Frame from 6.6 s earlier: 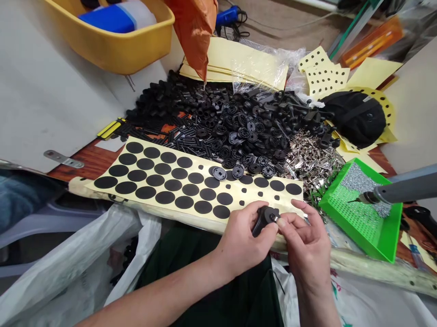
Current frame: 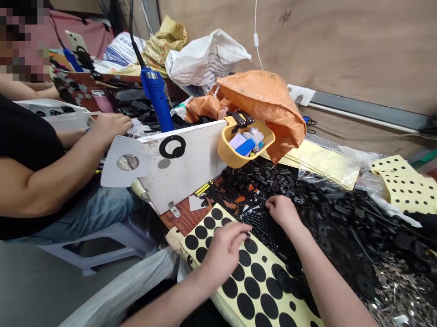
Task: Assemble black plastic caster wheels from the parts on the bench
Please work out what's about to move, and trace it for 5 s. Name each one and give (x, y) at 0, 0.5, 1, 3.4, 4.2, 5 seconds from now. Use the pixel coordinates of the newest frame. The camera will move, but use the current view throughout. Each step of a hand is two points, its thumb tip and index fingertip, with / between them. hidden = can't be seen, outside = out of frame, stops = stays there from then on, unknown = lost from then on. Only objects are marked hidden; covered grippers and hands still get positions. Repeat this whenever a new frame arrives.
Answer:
black plastic sleeve: hidden hidden hidden (339, 313) outside outside
left hand: (240, 227)/(251, 226) (243, 239)/(251, 242) (250, 236)/(247, 231) (329, 304)/(347, 306) (340, 317)/(357, 319) (336, 319)/(354, 321)
right hand: (264, 202)/(267, 202) (254, 201)/(258, 197) (282, 204)/(276, 205) unknown

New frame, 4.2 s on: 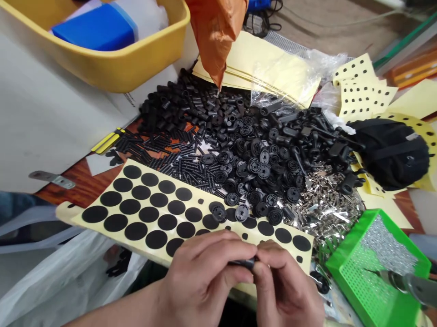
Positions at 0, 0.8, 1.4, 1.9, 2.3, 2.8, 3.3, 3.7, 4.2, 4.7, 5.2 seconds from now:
black plastic sleeve: hidden hidden hidden (261, 249) (246, 232) (235, 232) (225, 233) (238, 234) (240, 240) (238, 226) (240, 238)
right hand: (257, 261)/(252, 270) (244, 265)/(240, 272) (295, 215)/(294, 208) (269, 259)/(265, 246) (304, 232)/(299, 229) unknown

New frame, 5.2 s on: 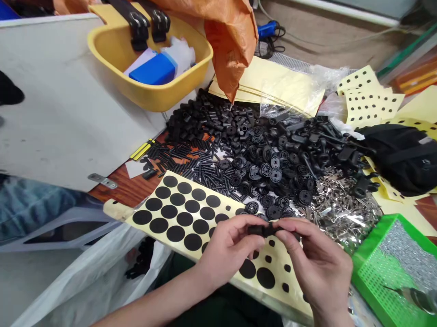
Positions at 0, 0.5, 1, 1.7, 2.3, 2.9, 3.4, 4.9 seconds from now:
black plastic sleeve: (257, 231) (262, 239) (262, 246) (259, 247) (254, 242) (257, 244) (244, 236) (252, 243)
left hand: (264, 241)/(269, 229) (269, 248)/(275, 238) (258, 245)/(274, 243) (263, 254)/(273, 247) (258, 248)/(267, 242) (257, 246)/(268, 241) (253, 248)/(257, 232) (250, 242)/(261, 242)
right hand: (281, 231)/(281, 229) (283, 243)/(280, 245) (277, 245)/(274, 253) (276, 249)/(272, 253) (270, 244)/(265, 247) (267, 240)/(265, 246) (253, 244)/(253, 241) (265, 245)/(261, 249)

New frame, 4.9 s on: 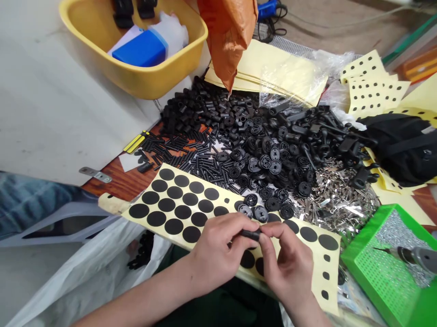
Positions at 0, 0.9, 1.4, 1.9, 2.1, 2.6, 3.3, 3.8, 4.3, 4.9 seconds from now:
black plastic sleeve: (250, 234) (190, 199) (114, 176) (126, 160) stops
black plastic sleeve: hidden hidden hidden hidden hidden (234, 241) (239, 232) (238, 229) (240, 228) (245, 222)
left hand: (249, 233)/(260, 234) (189, 203)/(189, 194) (119, 174)/(116, 172) (116, 170)/(107, 159) (142, 183)/(139, 169) (233, 240)/(242, 245) (240, 231)/(245, 233) (239, 227)/(246, 230) (239, 226)/(244, 231) (265, 222)/(269, 211)

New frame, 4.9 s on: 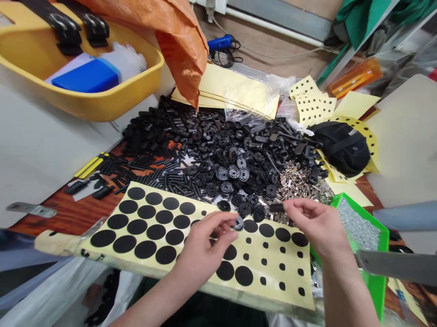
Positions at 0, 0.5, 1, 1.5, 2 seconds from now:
black plastic sleeve: (216, 234) (227, 225) (232, 230) (232, 232) (228, 235)
short black plastic rod: (277, 208) (251, 230) (240, 229) (237, 234) (236, 236)
left hand: (234, 230)/(238, 219) (228, 221)/(234, 220) (231, 224)/(237, 225) (231, 228)/(235, 228) (230, 236)/(236, 233)
right hand: (284, 205)/(282, 209) (255, 220)/(252, 216) (244, 232)/(241, 233) (242, 236)/(238, 233) (241, 235)/(238, 245)

